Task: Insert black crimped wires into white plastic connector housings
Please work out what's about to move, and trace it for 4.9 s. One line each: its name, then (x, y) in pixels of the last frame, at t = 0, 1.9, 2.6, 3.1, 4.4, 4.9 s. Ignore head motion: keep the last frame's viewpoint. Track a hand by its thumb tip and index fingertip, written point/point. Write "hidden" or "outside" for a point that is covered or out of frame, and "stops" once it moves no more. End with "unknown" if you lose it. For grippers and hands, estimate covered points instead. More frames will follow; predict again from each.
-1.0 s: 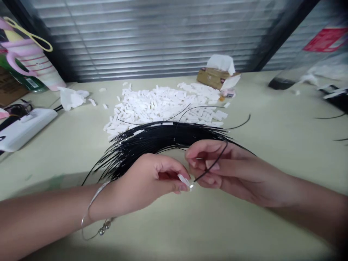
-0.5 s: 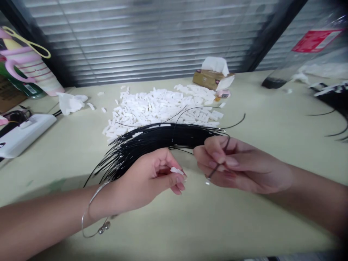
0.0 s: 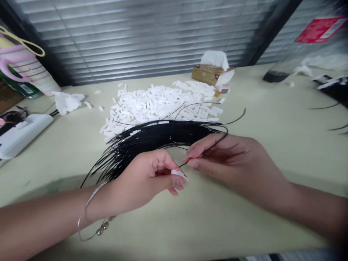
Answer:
white plastic connector housing: (179, 174) (184, 183) (185, 183) (184, 183) (186, 180) (181, 177)
black crimped wire: (226, 128) (230, 155) (209, 162) hidden hidden (197, 157)
pair of black crimped wires: hidden hidden (217, 133) (195, 131) (201, 133) (202, 136)
left hand: (186, 180)/(177, 178) (186, 188)/(186, 185) (185, 187)/(186, 184) (185, 185)/(177, 165) (185, 182)/(173, 167) (181, 177)/(172, 168)

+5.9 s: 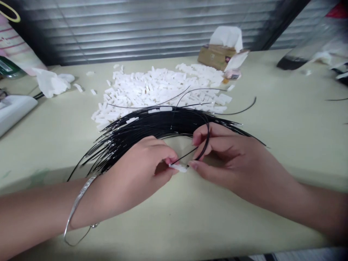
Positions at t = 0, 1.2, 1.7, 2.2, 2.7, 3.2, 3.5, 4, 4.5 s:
black crimped wire: (196, 149) (193, 142) (194, 144) (195, 144) (190, 145) (189, 149) stops
pair of black crimped wires: (207, 123) (199, 121) (201, 119) (202, 119) (201, 121) (195, 124) stops
small bunch of black crimped wires: hidden hidden hidden hidden (190, 133) (178, 137) (181, 138) stops
left hand: (172, 165)/(174, 172) (172, 166)/(174, 174) (175, 165)/(177, 170) (173, 164)/(179, 170) (175, 164)/(177, 174) (179, 170)/(182, 175) (179, 172)/(180, 179) (176, 171)/(174, 179) (177, 171)/(175, 179)
right hand: (190, 161)/(199, 170) (205, 156)/(206, 158) (226, 140)/(233, 143) (231, 145)/(240, 151) (198, 163)/(202, 168) (194, 161)/(196, 168) (193, 163)/(197, 170) (191, 166)/(197, 173) (186, 170)/(197, 172)

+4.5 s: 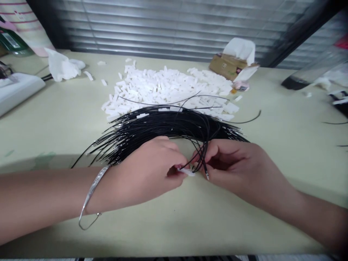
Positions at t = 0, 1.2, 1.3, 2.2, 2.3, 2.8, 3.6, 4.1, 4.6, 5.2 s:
small bunch of black crimped wires: (190, 139) (190, 139) (189, 140) (188, 141) (188, 141) (194, 141) (222, 133) stops
left hand: (184, 170)/(181, 178) (183, 172)/(179, 176) (183, 171)/(180, 176) (180, 169)/(174, 178) (180, 170)/(174, 179) (179, 168)/(177, 176) (182, 165)/(181, 173) (186, 167)/(188, 162) (188, 168)/(188, 165) (186, 170)/(192, 159)
right hand: (195, 169)/(205, 172) (198, 166)/(200, 175) (198, 166)/(201, 175) (200, 171)/(202, 181) (199, 170)/(203, 182) (198, 170)/(215, 179) (189, 162)/(188, 172) (185, 159)/(185, 168) (186, 159)/(188, 170) (187, 159)/(190, 171)

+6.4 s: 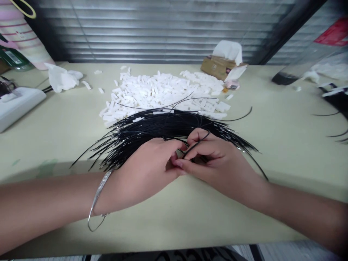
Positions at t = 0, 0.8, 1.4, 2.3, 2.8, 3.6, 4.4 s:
small bunch of black crimped wires: (209, 132) (207, 134) (208, 138) (211, 138) (214, 137) (212, 138) (216, 141)
right hand: (177, 160)/(182, 170) (179, 160)/(183, 174) (175, 162)/(179, 171) (181, 155)/(180, 165) (181, 154)/(181, 162) (181, 158)/(179, 167) (182, 165)/(181, 168)

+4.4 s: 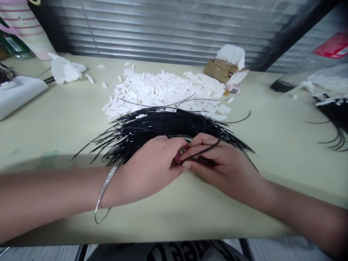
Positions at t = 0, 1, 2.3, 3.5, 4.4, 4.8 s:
white plastic connector housing: hidden (189, 166) (188, 166) hidden (181, 136) (178, 130)
pair of black crimped wires: hidden hidden hidden hidden (243, 172) (235, 95)
small bunch of black crimped wires: (220, 140) (227, 139) (225, 140) (228, 140) (228, 160) hidden
left hand: (183, 164)/(181, 162) (183, 165)/(188, 146) (183, 166)/(189, 145) (186, 166)/(190, 151) (186, 131)/(177, 126) (185, 131)/(189, 123)
right hand: (184, 162)/(183, 165) (190, 157)/(186, 164) (187, 155)/(185, 164) (188, 162)/(185, 165) (226, 133)/(224, 140) (201, 198)/(202, 209)

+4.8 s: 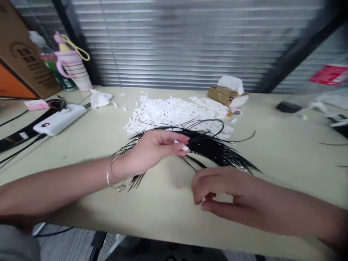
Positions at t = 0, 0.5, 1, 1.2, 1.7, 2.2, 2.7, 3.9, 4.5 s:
white plastic connector housing: (182, 146) (168, 132) (181, 152) (185, 161) stops
pair of black crimped wires: (220, 123) (211, 119) (212, 136) (212, 143) (212, 145) (213, 145) (213, 145) (212, 145) (209, 143)
black crimped wire: hidden (148, 179) (225, 168) (230, 168) (223, 171) (227, 174) (224, 173) (222, 175) (219, 172)
left hand: (187, 147)/(190, 141) (169, 131)/(170, 122) (188, 152)/(187, 145) (192, 161)/(188, 153) (192, 164)/(190, 157) (191, 164)/(189, 158) (193, 164)/(189, 158) (194, 166)/(190, 162) (192, 164)/(189, 159)
right hand: (201, 201)/(203, 212) (149, 174)/(150, 178) (208, 158)/(202, 164) (205, 161)/(204, 171) (206, 169)/(206, 181) (210, 171)/(208, 182) (204, 173)/(204, 184) (200, 170)/(202, 184) (198, 172)/(194, 174)

